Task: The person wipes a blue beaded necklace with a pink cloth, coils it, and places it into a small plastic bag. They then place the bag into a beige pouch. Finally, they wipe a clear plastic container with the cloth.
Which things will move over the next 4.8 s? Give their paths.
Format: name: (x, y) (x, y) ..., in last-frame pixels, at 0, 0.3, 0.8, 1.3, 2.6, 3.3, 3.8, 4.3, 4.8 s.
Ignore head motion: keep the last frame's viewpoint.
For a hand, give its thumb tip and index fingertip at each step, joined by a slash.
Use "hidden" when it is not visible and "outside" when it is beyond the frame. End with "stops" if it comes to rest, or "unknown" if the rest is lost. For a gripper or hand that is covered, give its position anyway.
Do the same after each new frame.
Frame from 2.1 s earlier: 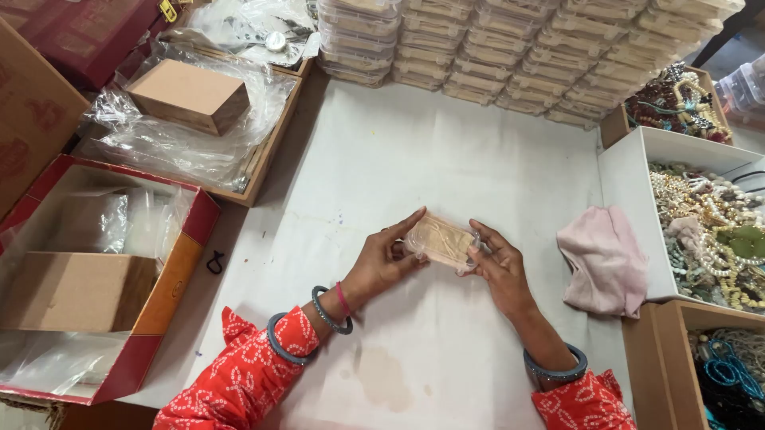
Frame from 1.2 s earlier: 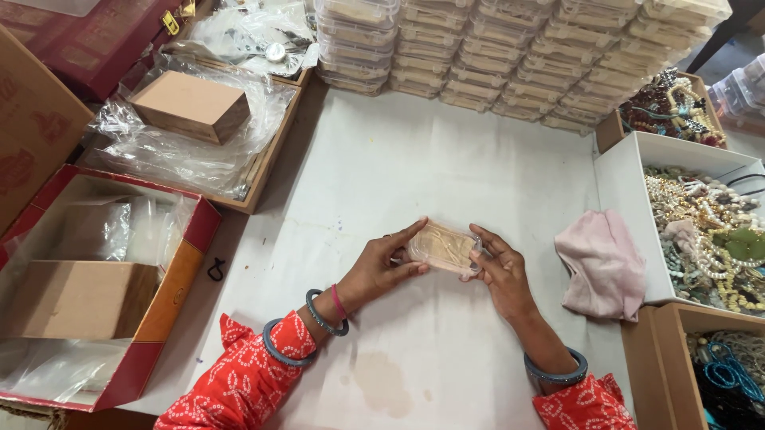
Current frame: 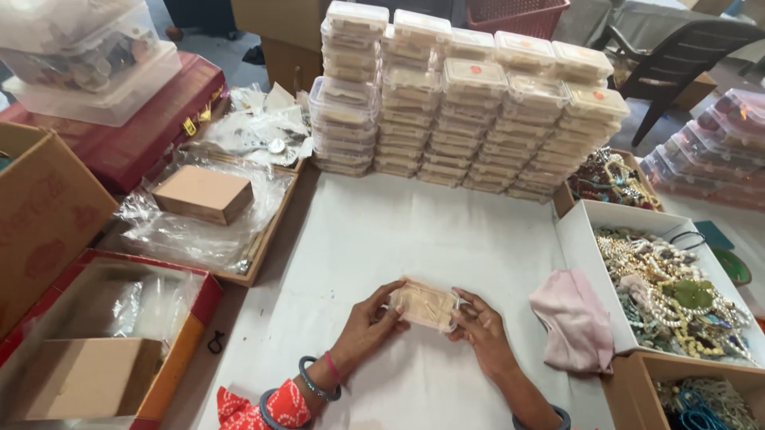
clear plastic container with beige contents: (424, 305) (421, 290) (393, 62) (422, 62) (441, 71) stops
left hand: (403, 309)/(405, 281) (395, 288)/(390, 271) (369, 63)/(369, 68) (402, 65)/(388, 67) (435, 326)/(438, 294) stops
right hand: (456, 313)/(453, 290) (450, 294)/(448, 277) (466, 298)/(465, 278) (455, 303)/(456, 286) (471, 350)/(471, 337) outside (740, 384)/(743, 374) outside/(722, 423) (722, 424)/(732, 417)

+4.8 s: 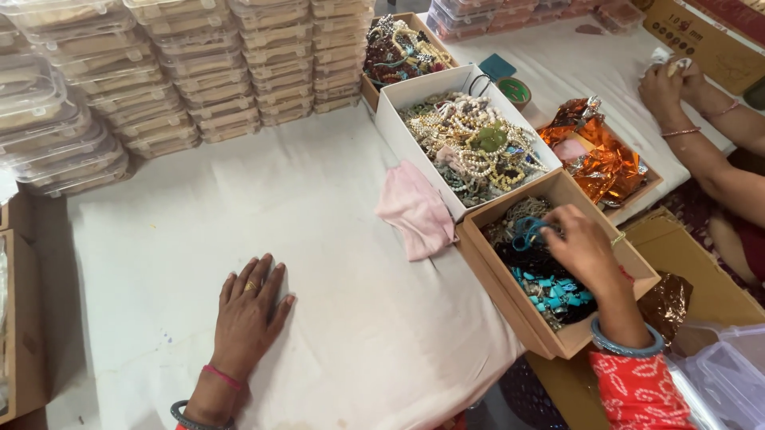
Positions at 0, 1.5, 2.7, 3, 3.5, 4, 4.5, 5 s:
blue beaded necklace: (528, 232) (312, 273) (329, 254) (295, 295) (305, 286) (313, 280) stops
pink cloth: (415, 211) (363, 220) (372, 206) (320, 247) (353, 232) (377, 221) (389, 216) (386, 216)
left hand: (290, 298)/(278, 264) (315, 310)/(311, 268) (335, 309)/(325, 276) (302, 326)/(297, 297) (295, 323)/(291, 302) (293, 323)/(287, 302) (292, 321)/(288, 301) (288, 320)/(282, 300)
right hand: (539, 235)/(544, 224) (377, 237)/(368, 207) (383, 234)/(378, 213) (354, 273)/(330, 257) (378, 251)/(357, 237) (393, 239)/(376, 224) (407, 233)/(391, 214) (400, 244)/(389, 219)

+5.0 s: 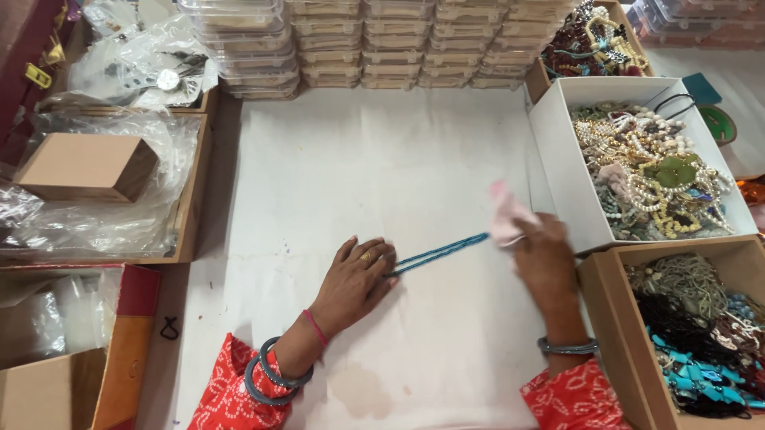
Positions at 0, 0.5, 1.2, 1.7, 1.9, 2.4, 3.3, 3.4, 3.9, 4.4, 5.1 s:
blue beaded necklace: (441, 252) (457, 245) (511, 191) (428, 252) (440, 245) (432, 229) (422, 239) (409, 260) (419, 243) (421, 245) (448, 225)
pink cloth: (508, 216) (514, 206) (512, 207) (499, 250) (515, 266) (538, 214) (466, 205) (431, 220) (464, 203) (503, 198) (501, 199)
left hand: (393, 282)/(393, 262) (404, 262)/(406, 257) (516, 175)/(533, 161) (375, 252)/(395, 242) (412, 222)/(436, 208) (393, 273)/(401, 268) (390, 298)/(394, 284) (389, 298)/(393, 283) (389, 296)/(389, 290) (384, 292)/(381, 289) (430, 240)/(432, 234)
right hand: (515, 250)/(513, 221) (517, 225)/(521, 211) (515, 228)/(520, 213) (520, 274)/(508, 262) (542, 278)/(532, 265) (551, 233)/(549, 221) (478, 225)/(469, 211) (450, 242)/(441, 226) (480, 227)/(470, 210) (510, 219)/(505, 205) (495, 219)/(498, 202)

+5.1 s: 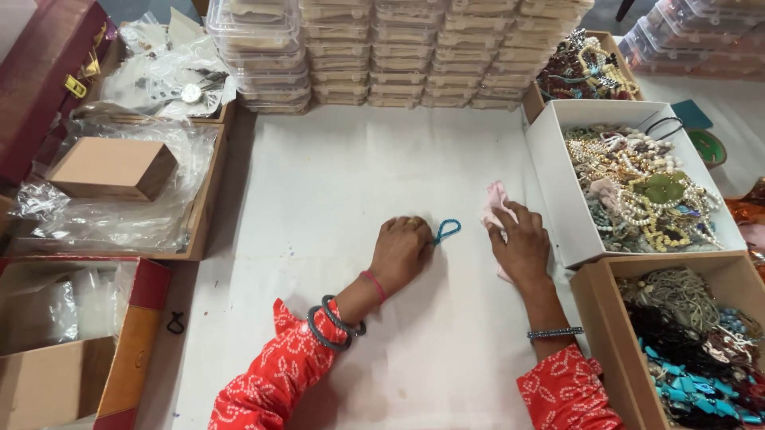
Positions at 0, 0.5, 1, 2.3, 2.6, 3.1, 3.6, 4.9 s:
blue beaded necklace: (445, 232) (447, 207) (426, 246) (427, 265) (461, 238) (455, 243) (427, 252) (426, 247)
pink cloth: (497, 209) (498, 208) (501, 208) (470, 219) (414, 250) (393, 270) (499, 219) (494, 217)
left hand: (427, 246)/(429, 240) (435, 245)/(435, 235) (389, 313)/(392, 294) (382, 305)/(393, 294) (375, 298)/(384, 288) (373, 297)/(377, 286) (377, 285)/(375, 281) (474, 179)/(479, 170)
right hand: (492, 228)/(495, 212) (486, 229)/(497, 211) (498, 226)/(499, 212) (462, 238)/(463, 227) (420, 276)/(412, 265) (400, 294)/(394, 277) (496, 228)/(498, 214) (486, 227)/(489, 214)

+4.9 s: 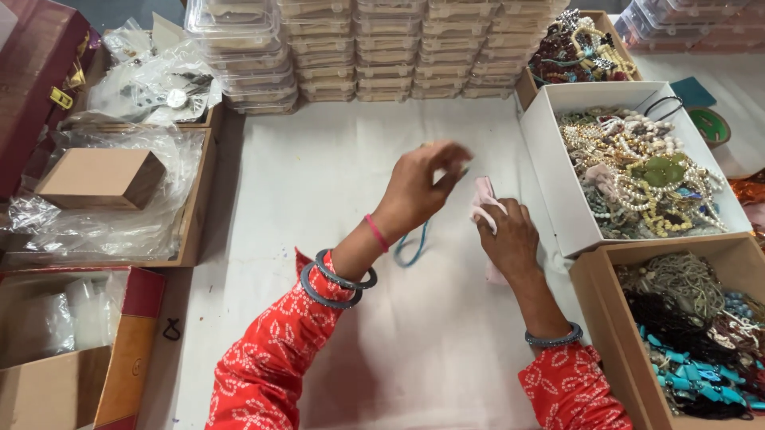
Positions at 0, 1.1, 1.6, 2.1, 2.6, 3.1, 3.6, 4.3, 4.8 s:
blue beaded necklace: (412, 242) (416, 219) (421, 219) (400, 253) (409, 248) (400, 252) (434, 227) (401, 251) (433, 232)
pink cloth: (485, 209) (374, 263) (429, 263) (414, 214) (454, 201) (435, 209) (384, 241) (412, 231) (376, 263)
left hand: (458, 172)/(463, 162) (370, 296)/(373, 285) (363, 296)/(368, 287) (364, 292)/(369, 287) (364, 292)/(371, 282) (365, 292)/(372, 279) (364, 291)/(371, 276) (365, 291)/(372, 274) (363, 289)/(366, 275)
right hand: (478, 220)/(481, 206) (402, 279)/(385, 268) (385, 281)/(376, 262) (423, 236)/(421, 222) (461, 218)/(458, 205) (452, 225)/(448, 219) (397, 257)/(396, 249) (424, 237)/(424, 232) (384, 278)/(377, 264)

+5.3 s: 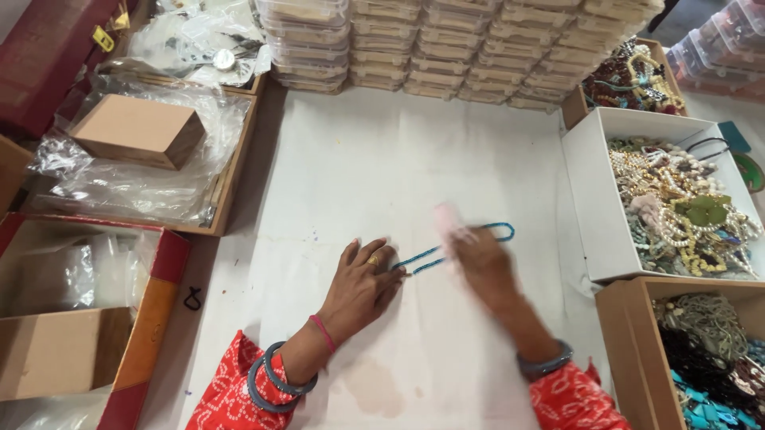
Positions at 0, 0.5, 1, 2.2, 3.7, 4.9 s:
blue beaded necklace: (430, 257) (450, 247) (431, 257) (470, 243) (463, 239) (448, 248)
pink cloth: (451, 229) (526, 236) (554, 241) stops
left hand: (396, 284)/(404, 272) (391, 283)/(393, 275) (380, 259)/(377, 254) (447, 241)/(441, 248) (437, 239)/(441, 244) (440, 236)/(448, 234)
right hand: (453, 251)/(451, 237) (523, 221)/(523, 216) (476, 239)/(473, 230) (495, 224)/(496, 223) (506, 220)/(502, 220) (451, 256)/(454, 249)

